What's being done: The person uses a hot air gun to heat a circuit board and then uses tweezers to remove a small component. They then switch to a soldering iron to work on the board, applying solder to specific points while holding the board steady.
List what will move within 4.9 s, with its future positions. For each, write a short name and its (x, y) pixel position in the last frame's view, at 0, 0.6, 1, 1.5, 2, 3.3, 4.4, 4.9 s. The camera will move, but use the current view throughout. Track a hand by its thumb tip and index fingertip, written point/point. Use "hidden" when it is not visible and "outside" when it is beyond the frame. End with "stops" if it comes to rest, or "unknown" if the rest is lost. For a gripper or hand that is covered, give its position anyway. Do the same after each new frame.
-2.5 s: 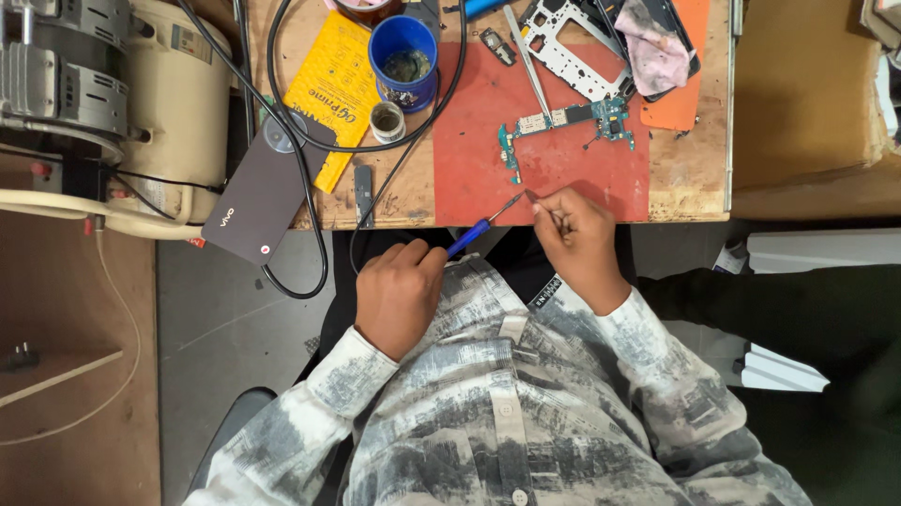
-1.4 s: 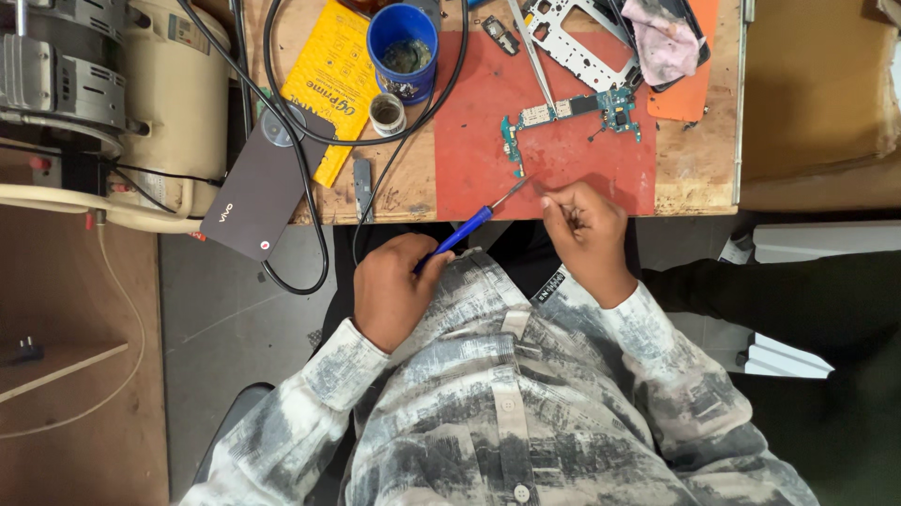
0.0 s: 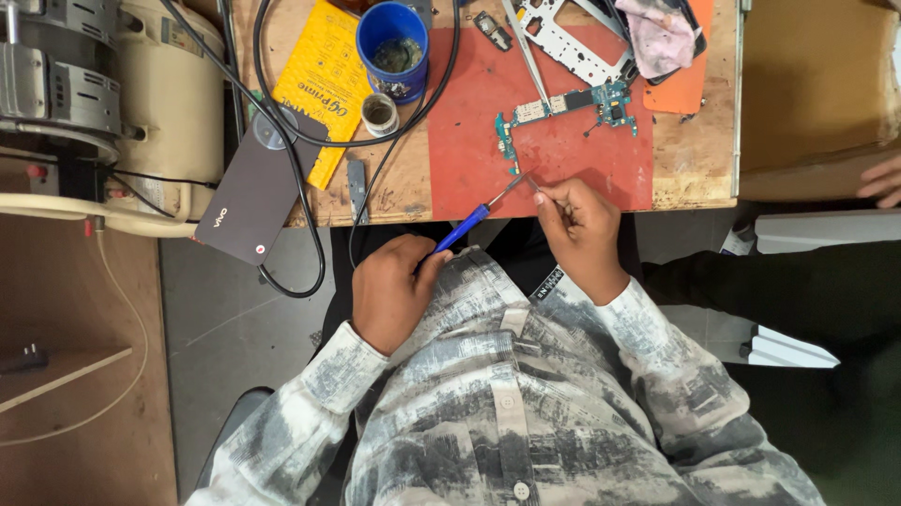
blue-handled soldering iron: (469, 224) (454, 210) (463, 220) (467, 223) (469, 221) (471, 223) stops
small thin metal blade: (532, 186) (690, 120) (542, 191) (536, 186) (534, 187) (531, 185) (530, 182) (525, 190)
left hand: (447, 252)/(433, 251) (433, 248)/(431, 230) (432, 252)/(433, 232) (437, 250)/(436, 242) (440, 248)/(438, 245) (445, 250)/(440, 251) (446, 251)/(435, 263) (448, 251)/(438, 262)
right hand: (539, 195)/(546, 200) (699, 136)/(685, 141) (553, 199)/(557, 197) (544, 195)/(553, 197) (544, 191)/(552, 197) (539, 193)/(546, 198) stops

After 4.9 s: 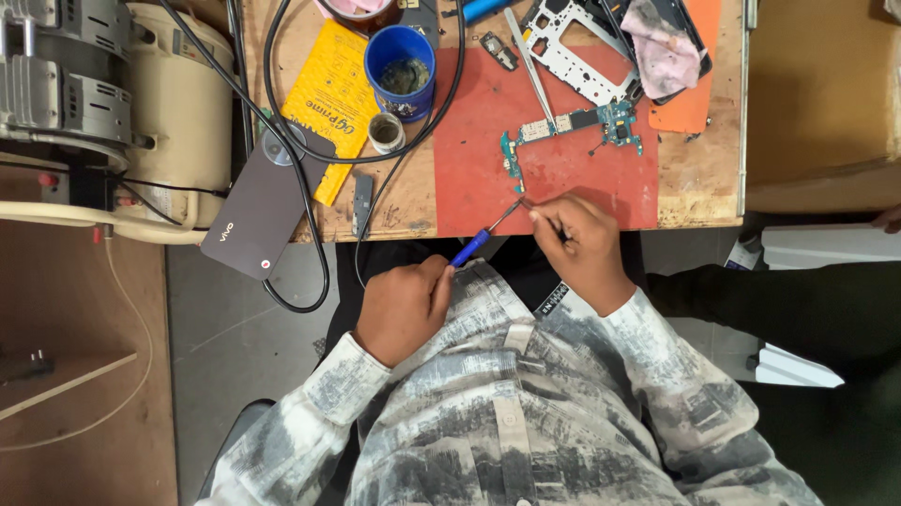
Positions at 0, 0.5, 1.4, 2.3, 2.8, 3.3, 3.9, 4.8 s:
blue-handled soldering iron: (476, 245) (475, 247) (477, 244) (475, 247) (476, 248) (477, 248) (388, 240) (388, 241)
small thin metal blade: (528, 207) (529, 205) (531, 197) (523, 206) (528, 207) (528, 202) (461, 205) (435, 192)
left hand: (452, 268)/(442, 278) (454, 274)/(446, 274) (456, 270)/(444, 281) (451, 268)/(447, 290) (461, 275)/(444, 282) (462, 274)/(446, 278) (376, 269)/(357, 282) (374, 272)/(354, 282)
right hand: (537, 212)/(542, 214) (540, 211)/(545, 212) (536, 210)/(544, 214) (531, 215)/(540, 217) (535, 212)/(544, 216) (535, 210)/(546, 216) (471, 213)/(478, 216) (442, 204)/(444, 206)

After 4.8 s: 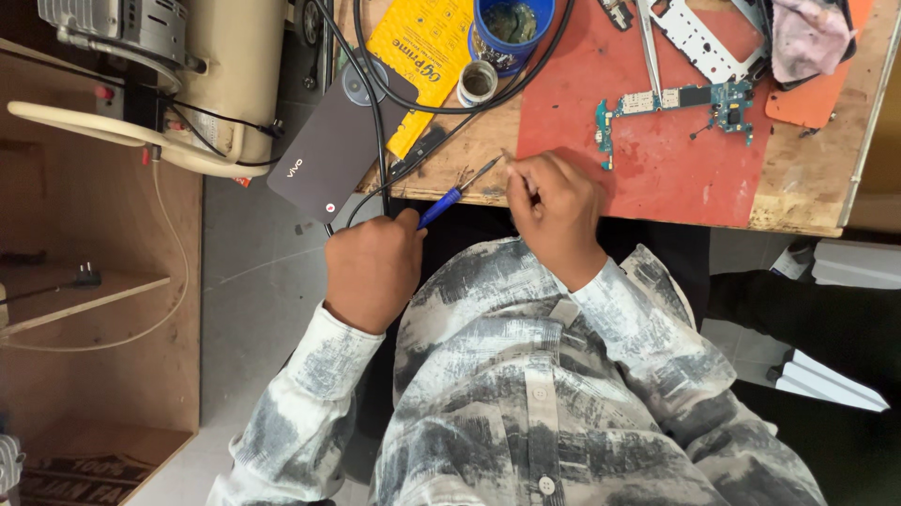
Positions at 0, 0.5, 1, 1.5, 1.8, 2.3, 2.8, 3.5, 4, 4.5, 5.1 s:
left hand: (425, 235)/(404, 241) (420, 231)/(406, 238) (410, 231)/(407, 233) (403, 228)/(409, 231) (407, 229)/(408, 233) (405, 230)/(410, 234) (405, 232)/(412, 236) (409, 232)/(416, 239) (407, 236)/(411, 244) (406, 234)/(413, 244) (414, 228)/(419, 238)

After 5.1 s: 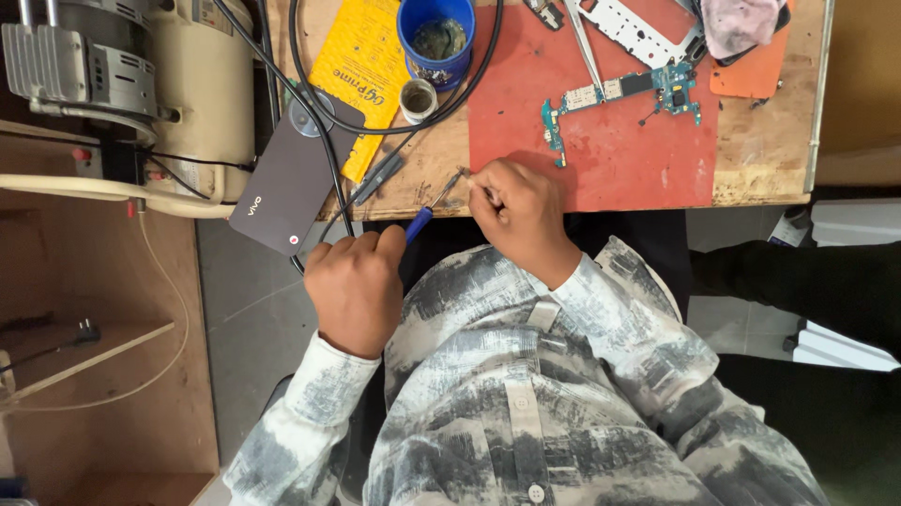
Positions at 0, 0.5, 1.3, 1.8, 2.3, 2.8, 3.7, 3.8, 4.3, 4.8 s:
left hand: (382, 251)/(387, 260) (425, 244)/(397, 237) (407, 242)/(396, 254) (398, 245)/(400, 252) (397, 249)/(402, 244) (404, 247)/(408, 240) (405, 237)/(396, 204) (407, 237)/(397, 207) (405, 238)/(389, 264) (405, 239)/(393, 265)

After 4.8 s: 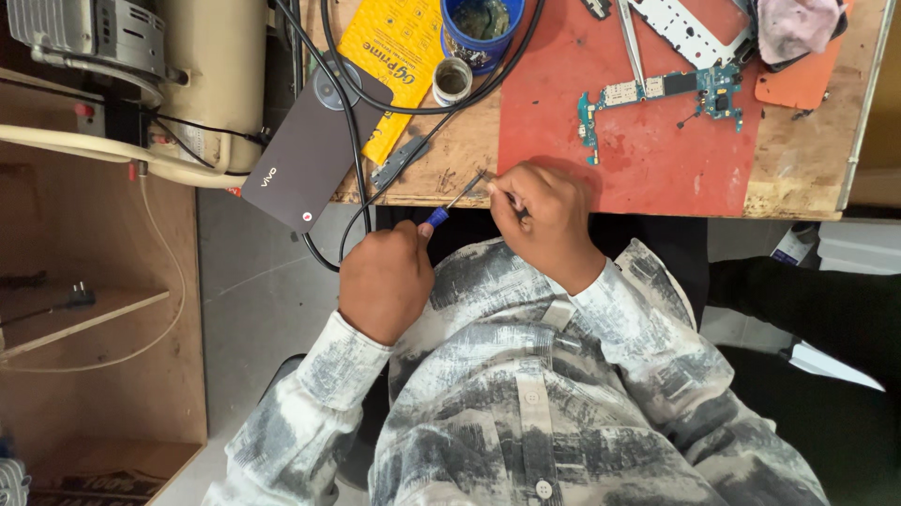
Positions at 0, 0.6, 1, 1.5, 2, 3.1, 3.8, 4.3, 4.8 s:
small thin metal blade: (487, 179) (490, 173) (487, 178) (488, 171) (493, 163) stops

